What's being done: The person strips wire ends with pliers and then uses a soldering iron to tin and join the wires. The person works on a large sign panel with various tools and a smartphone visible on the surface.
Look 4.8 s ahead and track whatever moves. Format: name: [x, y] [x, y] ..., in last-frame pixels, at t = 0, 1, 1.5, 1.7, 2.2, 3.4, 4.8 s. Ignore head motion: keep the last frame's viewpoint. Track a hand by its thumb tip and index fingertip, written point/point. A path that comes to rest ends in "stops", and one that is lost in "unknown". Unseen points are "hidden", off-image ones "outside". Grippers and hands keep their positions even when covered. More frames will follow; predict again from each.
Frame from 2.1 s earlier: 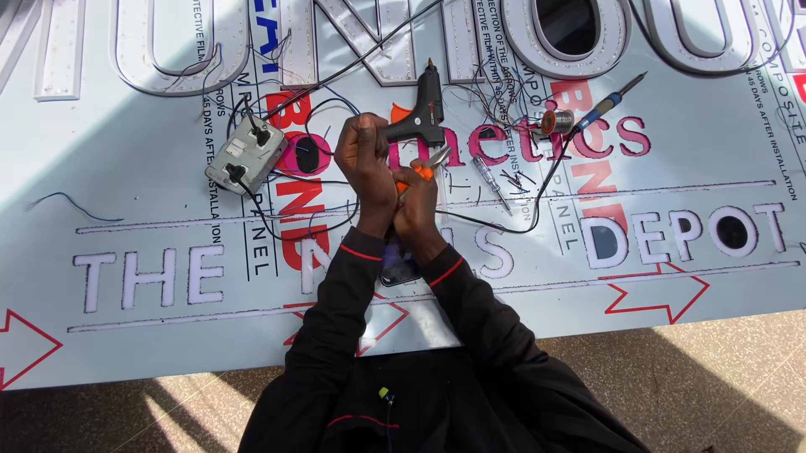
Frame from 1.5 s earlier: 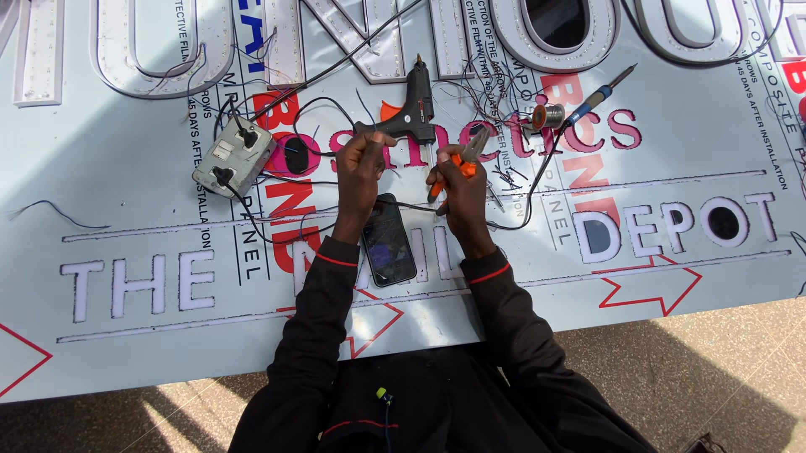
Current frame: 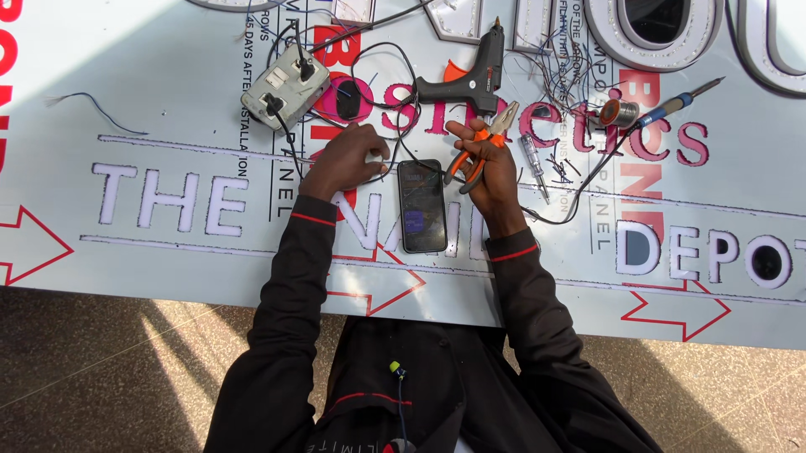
orange-handled pliers: [486, 141] [434, 107] [446, 119] [445, 113] [436, 124] [455, 100] [464, 116]
short thin wire: [390, 165] [412, 111] [418, 121] [416, 106] [423, 94] [431, 111] [449, 115]
left hand: [382, 168]/[385, 159] [416, 112]/[420, 100] [428, 113]/[433, 114] [426, 102]/[405, 107] [410, 77]/[426, 82] [424, 102]/[421, 128] [449, 136]/[455, 136]
right hand: [469, 145]/[472, 123] [430, 111]/[439, 73] [447, 108]/[450, 91] [447, 105]/[448, 94] [407, 149]/[417, 129] [435, 117]/[450, 71] [449, 121]/[442, 121]

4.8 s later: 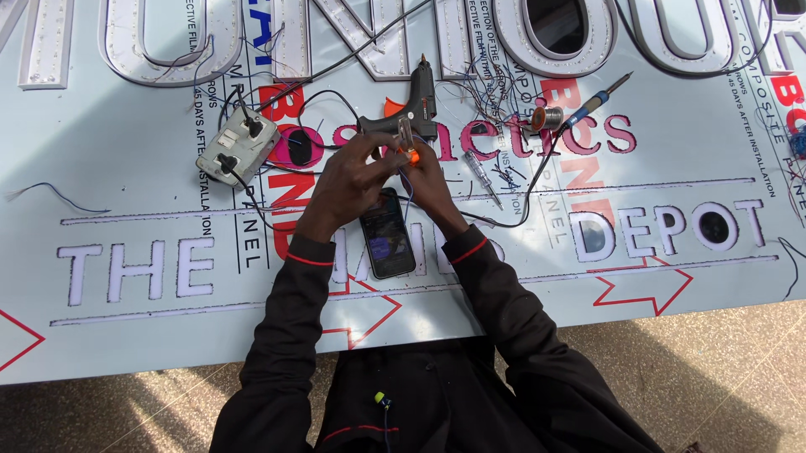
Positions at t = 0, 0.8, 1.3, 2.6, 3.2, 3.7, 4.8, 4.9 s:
orange-handled pliers: [409, 147] [383, 165] [434, 156] [460, 157] [445, 171] [435, 172] [411, 169] [413, 169]
grey power socket box with plugs: [238, 147] [238, 147] [238, 147] [238, 147] [238, 147] [238, 148] [320, 102] [332, 76]
short thin wire: [393, 148] [375, 136] [312, 124] hidden hidden hidden hidden hidden
left hand: [395, 167]/[400, 166] [367, 126]/[379, 127] [311, 117]/[319, 112] [302, 124]/[307, 116] [285, 195]/[293, 198] [274, 152]/[243, 88] [343, 125]/[307, 38] [353, 104]/[333, 27]
right hand: [396, 154]/[390, 155] [365, 183]/[365, 175] [423, 139]/[423, 133] [445, 168]/[448, 137] [435, 176]/[433, 153] [421, 178]/[421, 156] [392, 174]/[387, 157] [394, 175]/[388, 159]

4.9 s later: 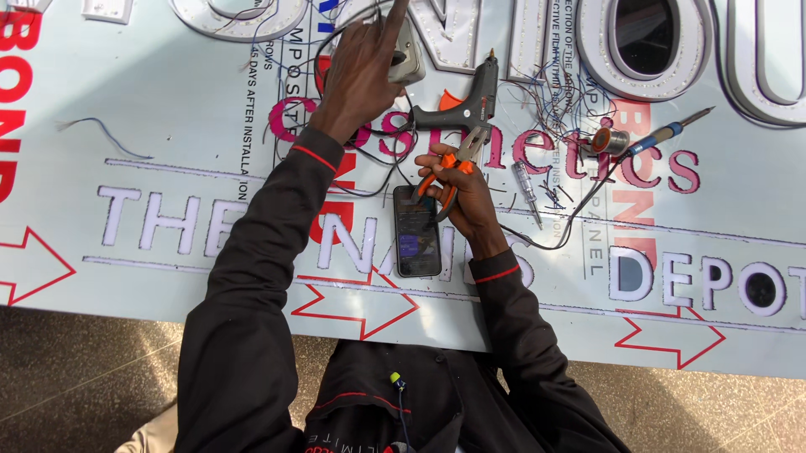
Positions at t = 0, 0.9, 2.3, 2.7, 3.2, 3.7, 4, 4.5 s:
orange-handled pliers: [456, 165] [494, 171] [456, 154] [446, 155] [455, 169] [451, 163] [448, 170] [455, 174]
grey power socket box with plugs: [393, 54] outside [453, 9] stops
short thin wire: hidden hidden [378, 128] [429, 150] [436, 169] [437, 146] [434, 146] [380, 107]
left hand: [405, 84]/outside [447, 20]/outside [375, 118]/[379, 123] [429, 158]/[436, 162] [440, 167]/[444, 169] [441, 155]/[437, 153] [418, 133]/[433, 138] [373, 100]/[386, 101]
right hand: [435, 168]/[432, 149] [478, 169]/[476, 148] [434, 151]/[432, 144] [435, 144]/[443, 120] [454, 152]/[462, 137] [440, 158]/[448, 148] [424, 172]/[426, 164] [450, 156]/[455, 155]

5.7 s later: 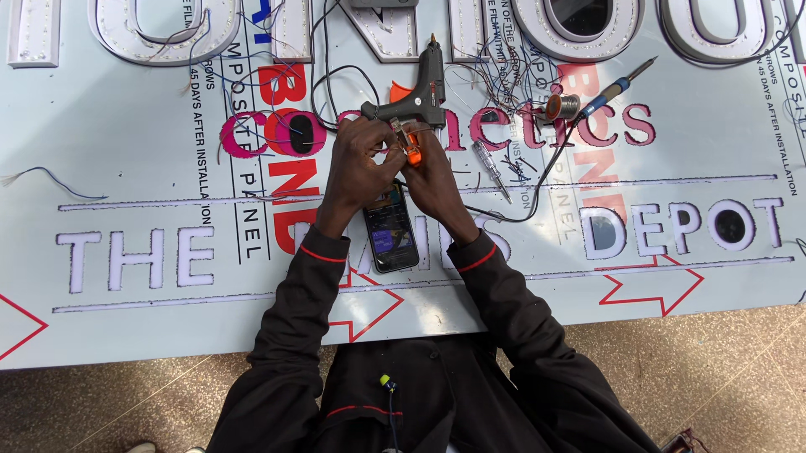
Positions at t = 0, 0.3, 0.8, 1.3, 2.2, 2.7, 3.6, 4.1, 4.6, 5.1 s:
orange-handled pliers: [409, 146] [408, 150] [425, 139] [409, 141] [436, 149] [484, 126] [467, 150] [493, 160] [466, 153] [449, 150]
short thin wire: [393, 138] [393, 142] [384, 126] [397, 127] [402, 90] [434, 110] [345, 57] hidden hidden hidden
left hand: [396, 146]/[391, 153] [397, 151]/[385, 159] [381, 118]/[371, 125] [408, 126]/[422, 129] [388, 85]/[406, 89] [423, 73]/[435, 85] [339, 42]/[351, 45] [490, 63]/[458, 41] [308, 101]/[314, 99] [288, 122]/[292, 120]
right hand: [400, 154]/[397, 131] [397, 156]/[395, 136] [396, 151]/[402, 139] [382, 162]/[386, 151] [408, 160]/[424, 164] [463, 114]/[453, 107] [455, 161]/[452, 125] [482, 141]/[471, 140] [462, 131]/[457, 134] [452, 129]/[429, 128]

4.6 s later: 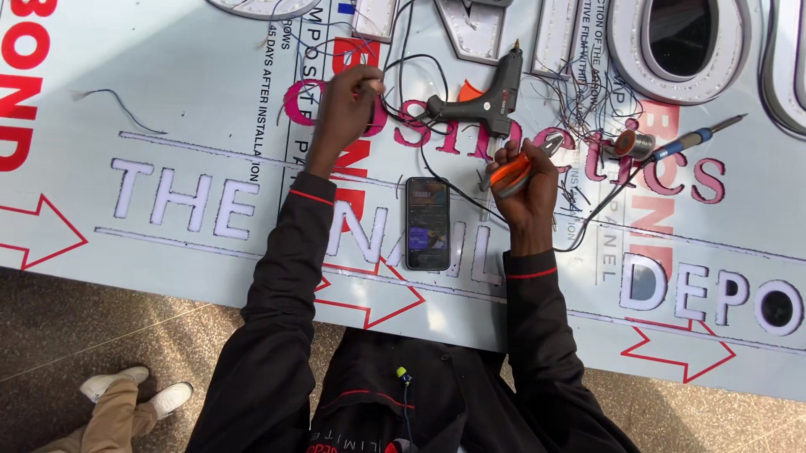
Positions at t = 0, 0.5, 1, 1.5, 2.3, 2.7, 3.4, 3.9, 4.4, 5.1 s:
orange-handled pliers: [521, 167] [506, 160] [465, 124] [465, 129] [456, 148] [447, 137] [468, 121] [476, 117] [472, 125] [470, 130]
short thin wire: hidden [355, 95] [426, 109] [446, 125] [442, 123] [432, 105] [446, 107] [448, 119] [435, 129] [451, 117]
left hand: [379, 80]/[384, 79] [351, 95]/[356, 94] [423, 95]/[426, 95] [449, 123]/[458, 123] [428, 105]/[437, 112] [417, 80]/[433, 93] [446, 82]/[460, 88] [445, 120]/[447, 133] [423, 133]/[424, 145] [448, 109]/[458, 127]
right hand: [524, 144]/[517, 146] [515, 140]/[492, 134] [441, 135]/[451, 100] [469, 127]/[472, 97] [429, 155]/[437, 152] [425, 142]/[433, 136] [442, 150]/[449, 104] [449, 147]/[450, 101] [442, 141]/[442, 112] [458, 126]/[458, 126]

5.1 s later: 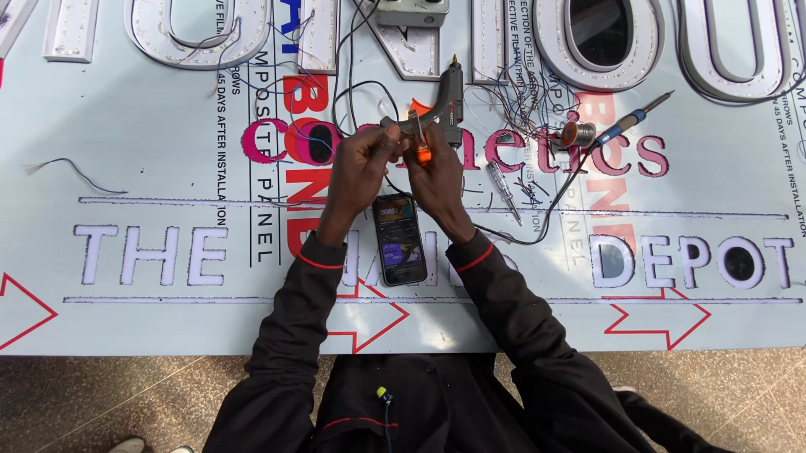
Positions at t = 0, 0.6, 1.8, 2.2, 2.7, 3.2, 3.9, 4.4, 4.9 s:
orange-handled pliers: [421, 145] [400, 153] [493, 164] [484, 159] [472, 163] [448, 153] [431, 146] [441, 168] [436, 160]
short thin wire: [401, 136] [387, 122] hidden hidden hidden hidden hidden hidden hidden
short thin wire: hidden hidden hidden hidden [350, 166] [386, 133] [418, 139] [426, 164] [418, 160]
left hand: [395, 129]/[409, 144] [375, 101]/[390, 112] [491, 67]/[482, 50] [383, 117]/[391, 108] [345, 162]/[351, 164] [388, 130]/[396, 123] [423, 141]/[425, 140] [437, 165]/[437, 166] [428, 159]/[430, 158]
right hand: [410, 143]/[409, 143] [384, 165]/[386, 161] [474, 164]/[482, 140] [478, 148]/[470, 132] [462, 156]/[462, 141] [427, 173]/[428, 140] [422, 145]/[423, 119] [423, 162]/[445, 138] [422, 147]/[438, 133]

